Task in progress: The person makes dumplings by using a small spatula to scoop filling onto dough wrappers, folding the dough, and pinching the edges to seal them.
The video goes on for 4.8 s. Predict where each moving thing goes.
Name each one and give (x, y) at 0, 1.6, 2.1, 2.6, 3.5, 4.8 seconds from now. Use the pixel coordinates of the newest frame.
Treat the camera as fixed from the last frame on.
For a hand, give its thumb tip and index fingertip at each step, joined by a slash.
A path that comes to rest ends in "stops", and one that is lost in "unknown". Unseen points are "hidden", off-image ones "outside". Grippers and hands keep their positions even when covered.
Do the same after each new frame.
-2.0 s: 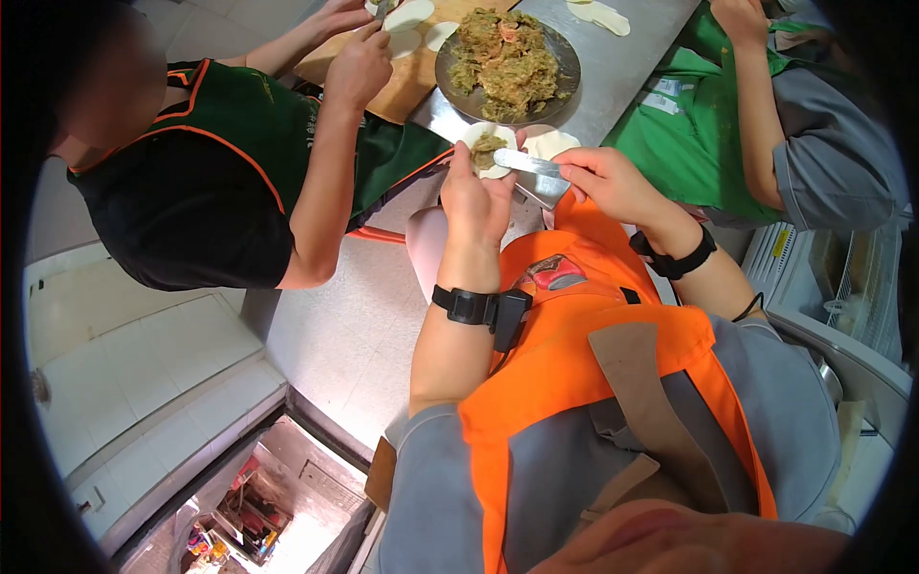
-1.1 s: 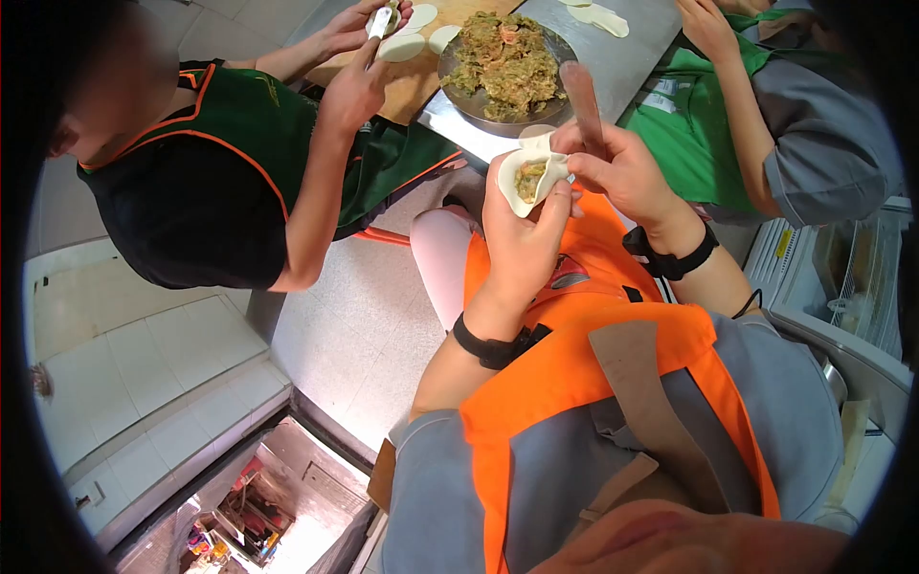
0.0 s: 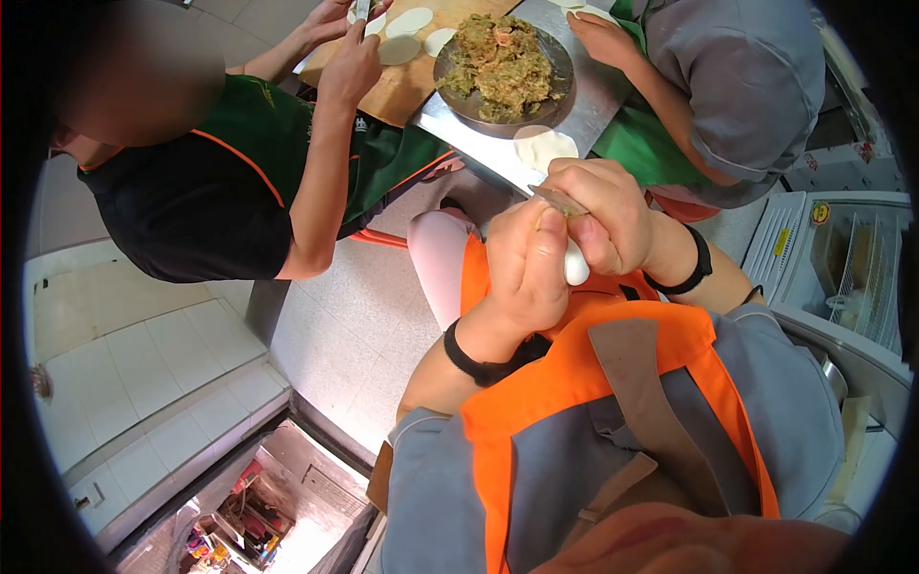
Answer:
small metal spatula: (560, 202) outside (530, 18) (544, 95) (502, 122) (556, 141)
round dumpling wrapper: (573, 261) outside hidden hidden hidden hidden
round dumpling wrapper: (547, 149) (547, 149) (547, 149) (542, 143) (491, 138) (529, 129)
left hand: (552, 212)/(576, 218) (493, 162)/(499, 164) (548, 153)/(538, 135) (546, 164)/(545, 157) (465, 118)/(485, 114) (499, 113)/(531, 109)
right hand: (565, 220)/(558, 207) outside outside (578, 108)/(563, 99) (530, 126)/(515, 116) (590, 150)/(584, 158)

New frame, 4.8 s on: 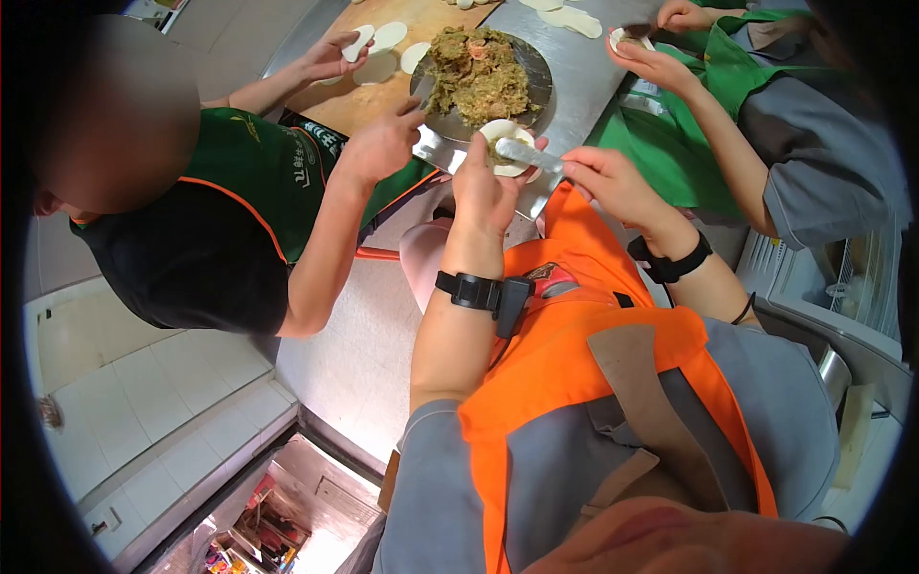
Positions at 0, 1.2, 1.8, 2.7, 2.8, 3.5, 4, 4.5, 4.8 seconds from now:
small metal spatula: (534, 158) (581, 138) (549, 206) (583, 123) (579, 127) hidden hidden (521, 112) (515, 127)
round dumpling wrapper: (505, 148) (529, 198) (575, 257) (560, 181) (556, 181) (494, 8) hidden hidden hidden
round dumpling wrapper: (518, 158) (518, 158) (518, 158) (518, 158) (518, 158) (518, 158) (511, 167) (503, 178) (493, 178)
left hand: (474, 134)/(507, 126) (553, 208)/(542, 179) (553, 231)/(602, 247) (547, 195)/(536, 182) (542, 188)/(532, 186) (503, 165)/(489, 154) (505, 162)/(504, 153) (498, 175)/(506, 159) (483, 166)/(497, 157)
right hand: (569, 165)/(564, 173) (557, 184)/(554, 181) (567, 241)/(569, 222) (571, 169)/(567, 170) (571, 165)/(566, 164) outside outside (557, 118)/(539, 109) (549, 123)/(531, 118)

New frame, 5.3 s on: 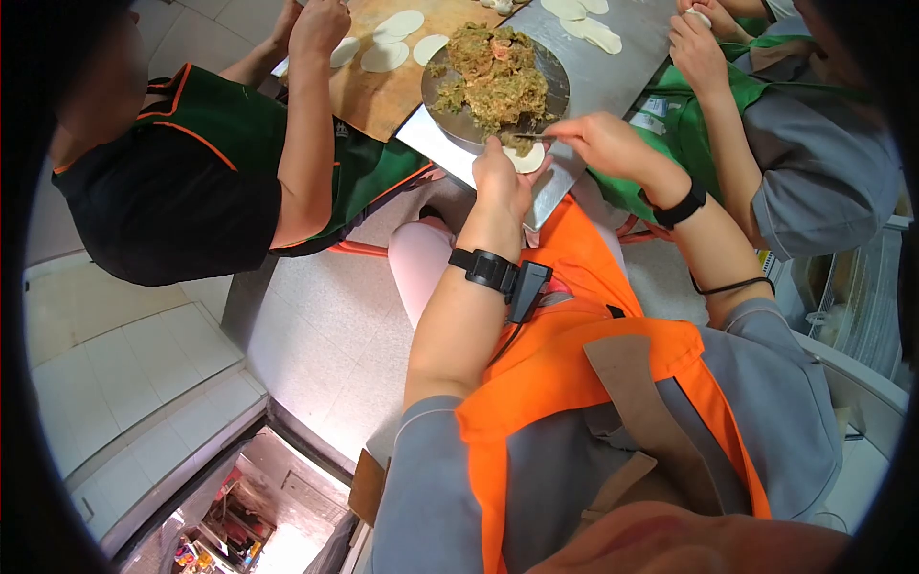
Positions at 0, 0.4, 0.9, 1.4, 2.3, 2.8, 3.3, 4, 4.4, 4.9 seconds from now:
small metal spatula: (530, 135) (522, 136) (512, 137) (505, 181) (526, 159) (583, 145) (579, 156) (572, 177) (590, 136) (503, 73)
round dumpling wrapper: (524, 154) (516, 160) (498, 159) (483, 156) (516, 185) (526, 211) (560, 243) (560, 274) (566, 208) (531, 146)
left hand: (492, 136)/(516, 131) (489, 140)/(509, 137) (468, 140)/(490, 135) (451, 154)/(481, 135) (498, 174)/(531, 164) (557, 217)/(548, 192) (555, 232)/(588, 224) (541, 248)/(588, 220) (556, 223)/(543, 207) (500, 163)/(491, 141)
right hand: (565, 139)/(548, 132) (591, 130)/(576, 117) (538, 140)/(524, 132) (544, 188)/(528, 182) (551, 181)/(549, 170) (562, 193)/(559, 184) (572, 235)/(585, 219) (577, 240)/(572, 234) (582, 197)/(576, 191) (535, 110)/(535, 111)

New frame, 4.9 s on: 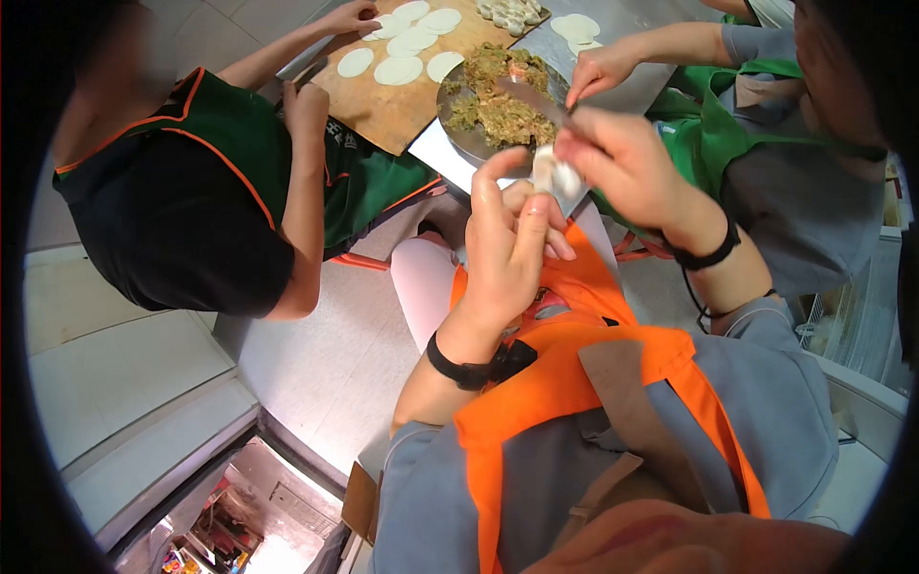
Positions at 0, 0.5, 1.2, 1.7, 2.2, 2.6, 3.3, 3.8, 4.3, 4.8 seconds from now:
small metal spatula: (537, 100) (468, 26) (588, 23) (611, 107) (576, 172) (549, 187) (540, 176) (537, 150) (529, 154) (522, 179)
round dumpling wrapper: (557, 172) (488, 13) hidden hidden hidden hidden hidden hidden hidden hidden
round dumpling wrapper: hidden hidden hidden hidden (558, 185) (543, 208) (553, 233) (522, 224) (505, 213) (483, 178)
small stack of dumpling wrappers: hidden hidden (588, 59) (593, 138) (567, 189) stops
left hand: (532, 188)/(521, 165) (478, 190)/(486, 184) (487, 194)/(495, 191) (556, 222)/(553, 211) (530, 205)/(529, 205) (525, 203)/(528, 205) (547, 226)/(551, 220) (522, 213)/(533, 207) (483, 194)/(508, 191) (453, 172)/(485, 155)
right hand: (566, 140)/(563, 140) (482, 5)/(488, 2) (574, 35)/(587, 40) (594, 133)/(593, 130) (569, 187)/(572, 185) (554, 206)/(558, 196) (561, 189)/(555, 186) (565, 159)/(547, 150) (553, 159)/(538, 150) (557, 202)/(541, 190)

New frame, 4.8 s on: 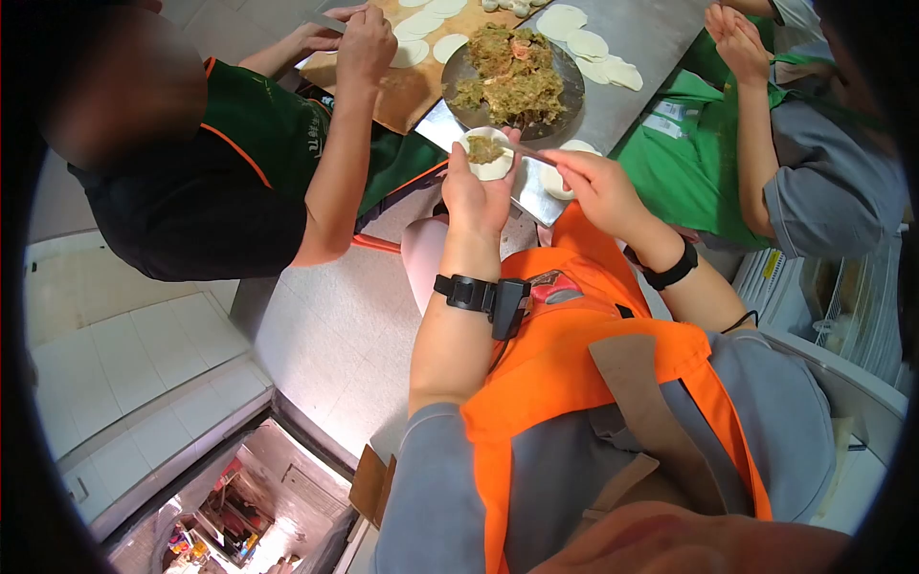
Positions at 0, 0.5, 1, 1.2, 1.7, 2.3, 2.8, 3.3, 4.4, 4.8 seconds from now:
small metal spatula: (523, 151) (514, 122) (518, 174) (521, 159) (546, 167) (597, 144) (588, 181) (574, 231) (500, 39) (492, 11)
round dumpling wrapper: (487, 152) (492, 172) (494, 166) (509, 170) (533, 188) (540, 210) (578, 234) (591, 298) (516, 96) (510, 1)
left hand: (457, 146)/(489, 130) (461, 158)/(490, 153) (465, 153)/(503, 143) (470, 155)/(510, 145) (507, 166)/(545, 167) (571, 215)/(560, 190) (561, 214)/(597, 212) (571, 258)/(590, 237) (490, 136)/(489, 127) (493, 182)/(505, 174)
right hand: (559, 173)/(543, 161) (546, 131)/(535, 122) (562, 184)/(543, 169) (570, 176)/(551, 164) (565, 181)/(560, 173) (571, 189)/(567, 183) (584, 213)/(587, 196) (583, 250)/(579, 238) (521, 74)/(523, 76) outside

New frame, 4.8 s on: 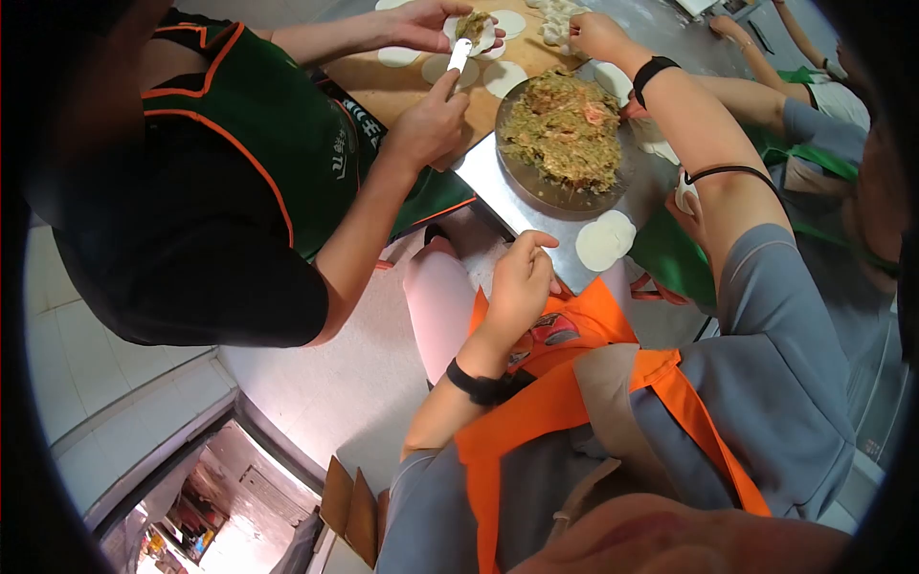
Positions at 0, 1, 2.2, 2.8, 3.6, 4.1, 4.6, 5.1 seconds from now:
small metal spatula: (550, 49) (637, 200) (586, 247) (629, 258) (678, 256) (668, 293) (654, 337) (705, 295)
round dumpling wrapper: (599, 245) (606, 246) (575, 232) (602, 270) (626, 315) (658, 352) (661, 411) (667, 354)
left hand: (544, 255)/(554, 247) (603, 252)/(591, 244) (544, 213)/(575, 203) (581, 240)/(600, 235) (644, 314)/(637, 285) (649, 330)/(665, 317) (655, 369)/(672, 348) (659, 342)/(654, 307)
right hand: (571, 34)/(579, 33) (659, 218)/(653, 208) (618, 264)/(608, 264) (633, 271)/(636, 263) (648, 292)/(644, 280) (659, 326)/(670, 315) (660, 366)/(651, 347) (680, 328)/(672, 324)

